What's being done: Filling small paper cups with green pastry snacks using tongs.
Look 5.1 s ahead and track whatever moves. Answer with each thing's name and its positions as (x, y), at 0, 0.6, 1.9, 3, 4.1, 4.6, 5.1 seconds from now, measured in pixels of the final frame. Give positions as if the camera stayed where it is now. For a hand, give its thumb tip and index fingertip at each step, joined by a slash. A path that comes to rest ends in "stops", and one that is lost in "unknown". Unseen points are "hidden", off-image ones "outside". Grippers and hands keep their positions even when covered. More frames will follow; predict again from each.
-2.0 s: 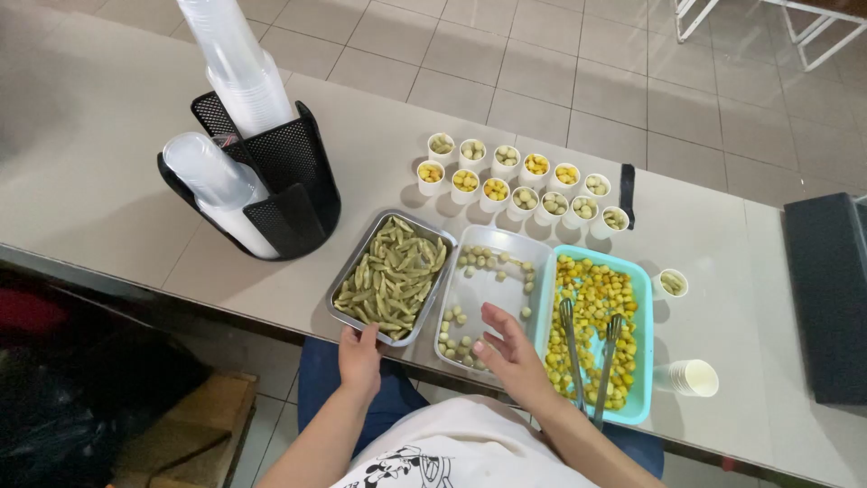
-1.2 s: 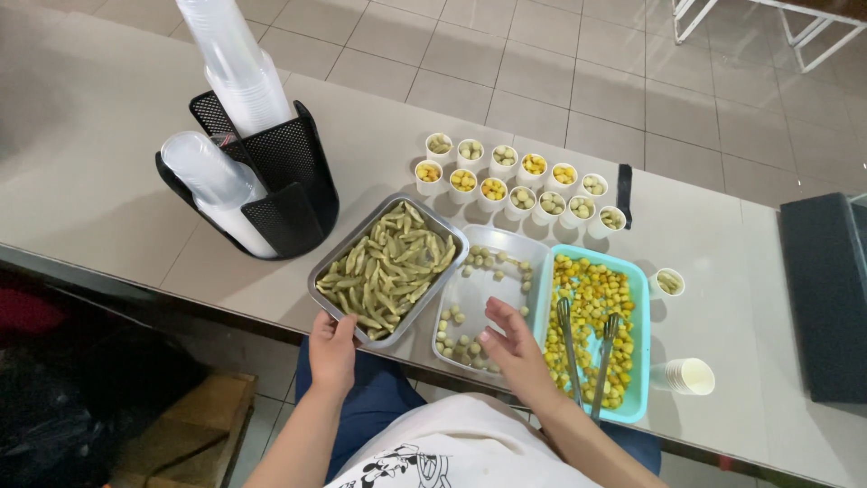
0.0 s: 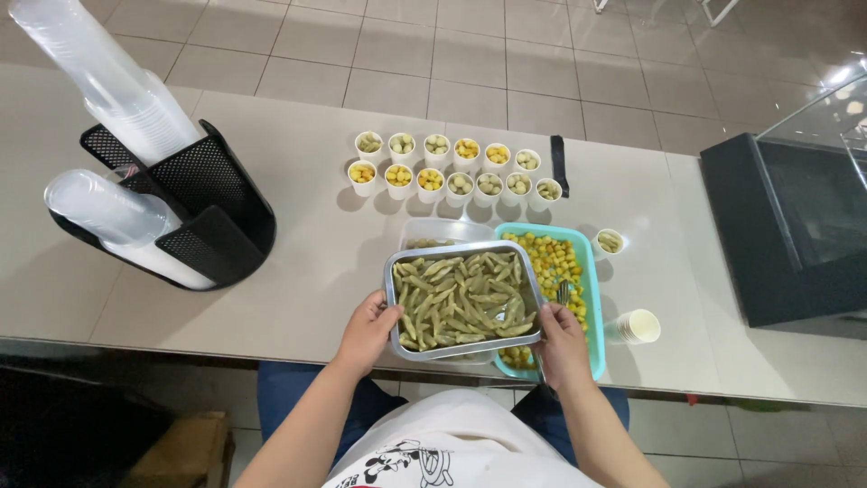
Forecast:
rectangular metal tray: (463, 300) (483, 272) (500, 277) (507, 273) (498, 274) stops
pile of long green pastry snacks: (462, 301) (485, 272) (496, 275) (450, 283) (442, 287) (440, 308) (440, 308)
left hand: (400, 307)/(405, 304) (412, 276)/(407, 273) (395, 278)/(404, 276) stops
right hand: (547, 308)/(539, 308) (556, 294)/(551, 299) (559, 291)/(568, 303) (545, 290)/(557, 297) (528, 309)/(541, 315) (530, 312)/(546, 315) (531, 315)/(549, 320)

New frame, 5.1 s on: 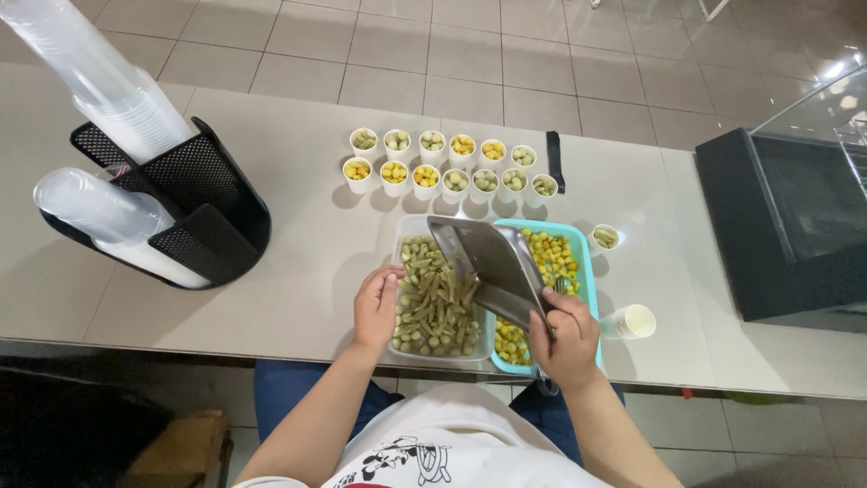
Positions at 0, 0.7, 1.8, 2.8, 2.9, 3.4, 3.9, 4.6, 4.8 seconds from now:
rectangular metal tray: (490, 270) (495, 267) (481, 271) (446, 293) (438, 288) (376, 285) (325, 287) (334, 283) (333, 279)
left hand: (392, 275)/(401, 274) (392, 276)/(400, 275) (400, 275)/(405, 265) (378, 291)/(403, 286) (369, 292)/(394, 282) (307, 307)/(328, 287) (255, 316)/(274, 303) (275, 300)/(289, 294) (272, 298)/(273, 290)
right hand: (531, 311)/(549, 316) (548, 303)/(564, 310) (556, 295)/(556, 305) (532, 253)/(515, 250) (522, 261)/(501, 258) (448, 285)/(429, 275) (406, 281)/(395, 275) (410, 290)/(399, 286) (411, 290)/(400, 288)

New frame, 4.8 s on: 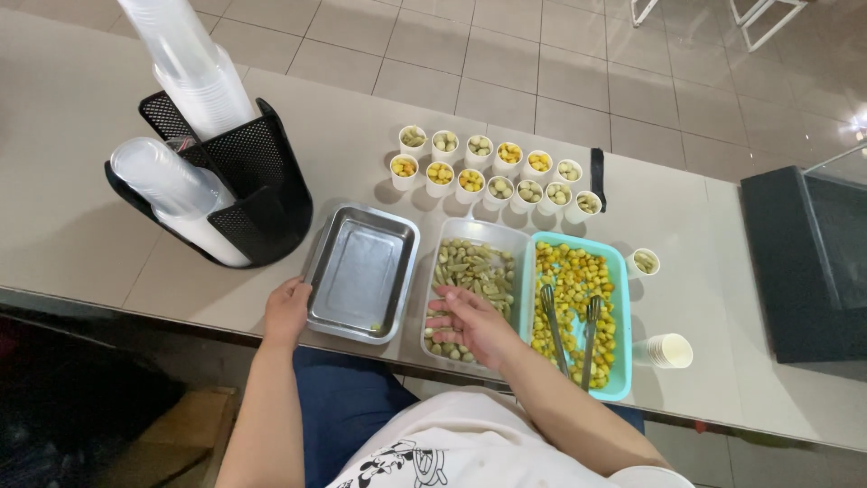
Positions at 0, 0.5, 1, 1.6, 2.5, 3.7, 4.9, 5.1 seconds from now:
stack of small paper cups: (665, 351) (665, 351) (665, 351) (665, 351) (665, 351) (665, 351) (682, 350) (688, 353)
left hand: (306, 286)/(306, 278) (309, 286)/(301, 277) (310, 289)/(303, 275) (344, 275)/(320, 255) (473, 300)/(468, 277) (553, 338)/(567, 325) (644, 377)/(640, 371) (645, 362)/(636, 367)
right hand: (452, 294)/(438, 291) (442, 295)/(429, 287) (407, 272)/(396, 264) (408, 270)/(400, 263) (544, 326)/(540, 311) (580, 354)/(576, 336) (663, 345)/(716, 354) (672, 348)/(708, 348)

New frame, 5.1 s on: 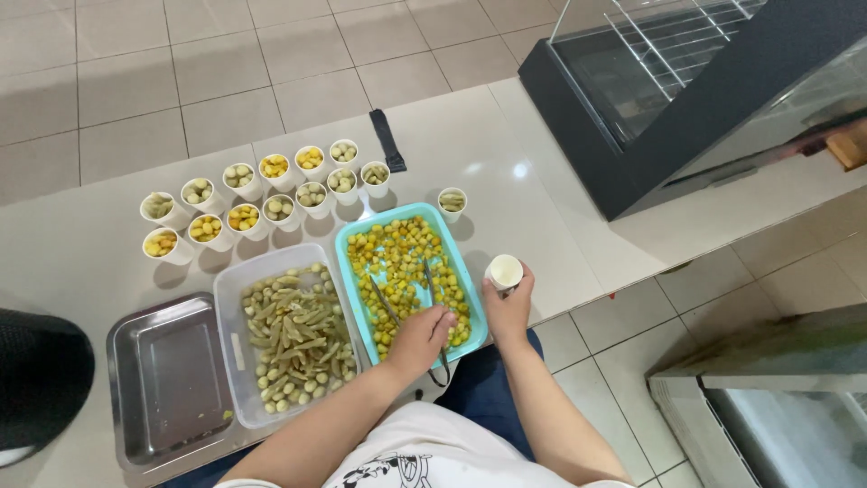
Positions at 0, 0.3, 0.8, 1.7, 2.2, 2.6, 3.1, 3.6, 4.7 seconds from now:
stack of small paper cups: (504, 275) (489, 271) (386, 333) (338, 370) (349, 375) (345, 389) (355, 360) (446, 312) (504, 286)
small white paper cup: hidden hidden hidden (332, 366) (328, 364) (322, 374) (267, 372) (377, 342) (437, 326)
left hand: (452, 317)/(451, 324) (440, 318)/(444, 313) (370, 359)/(362, 336) (321, 402)/(311, 392) (309, 395)/(298, 376) (335, 397)/(324, 348) (297, 385)/(265, 346) (400, 359)/(376, 320) (453, 349)/(443, 307)
right hand: (485, 281)/(516, 262) (471, 282)/(500, 255) (383, 358)/(389, 305) (339, 395)/(334, 341) (340, 397)/(335, 341) (322, 406)/(327, 350) (346, 393)/(350, 337) (427, 327)/(457, 290) (483, 296)/(529, 269)

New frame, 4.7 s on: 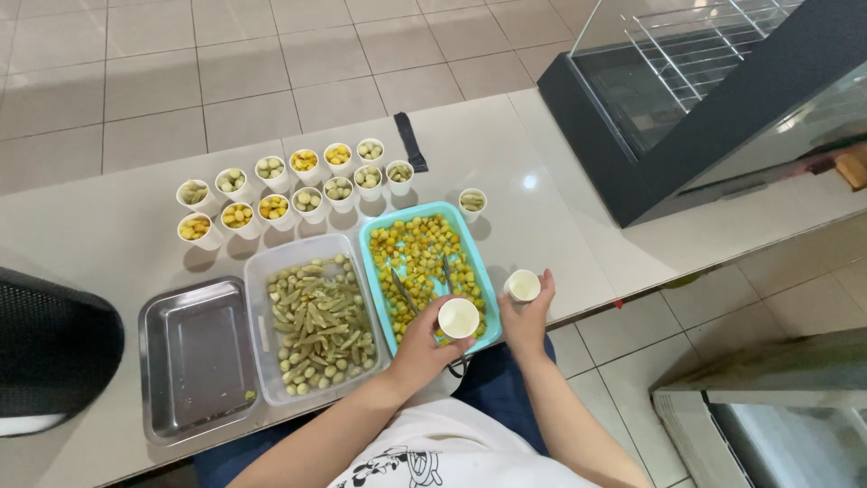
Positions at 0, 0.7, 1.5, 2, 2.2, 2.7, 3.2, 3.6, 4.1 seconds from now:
small white paper cup: (458, 320) (324, 342) (253, 358) (242, 364) (249, 364) (258, 365) (262, 372) (273, 375) (270, 378)
metal tongs: (428, 291) (425, 304) (418, 283) (341, 345) (343, 333) (346, 365) (318, 344) (332, 313) (339, 367)
left hand: (473, 343)/(464, 302) (351, 355)/(323, 323) (283, 359)/(251, 338) (268, 358)/(235, 345) (274, 358)/(245, 347) (282, 361)/(255, 347) (286, 370)/(259, 352) (294, 379)/(271, 355) (290, 383)/(270, 356)
right hand: (501, 296)/(547, 272) (419, 346)/(450, 296) (416, 330)/(440, 288) (358, 385)/(352, 348) (355, 369)/(355, 331) (366, 390)/(343, 360) (346, 375)/(326, 354) (346, 340)/(337, 318) (371, 373)/(343, 360)

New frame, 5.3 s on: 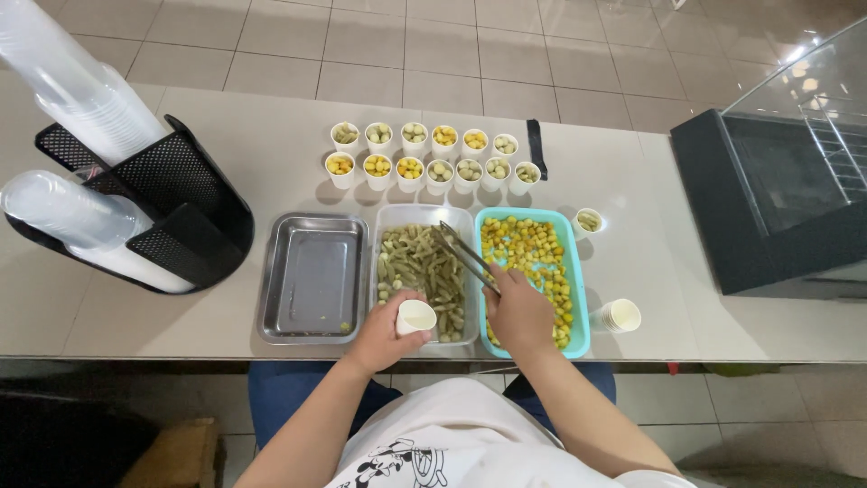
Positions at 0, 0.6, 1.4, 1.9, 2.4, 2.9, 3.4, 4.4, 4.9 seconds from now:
small white paper cup: (416, 319) (415, 320) (407, 317) (397, 301) (404, 299) (407, 298) (408, 292) (417, 301) (417, 304)
metal tongs: (467, 258) (446, 273) (466, 258) (454, 284) (455, 276) (463, 271) (474, 263) (465, 259) (449, 262)
left hand: (429, 335)/(423, 306) (427, 337)/(421, 304) (422, 330)/(413, 300) (414, 314)/(393, 282) (422, 312)/(402, 281) (425, 312)/(406, 282) (426, 307)/(405, 274) (432, 317)/(412, 282) (433, 319)/(413, 286)
right hand: (486, 290)/(492, 266) (467, 308)/(466, 288) (488, 287)/(487, 268) (478, 313)/(477, 290) (468, 308)/(475, 285) (483, 299)/(483, 283) (505, 296)/(504, 278) (475, 294)/(497, 266) (453, 291)/(475, 283)

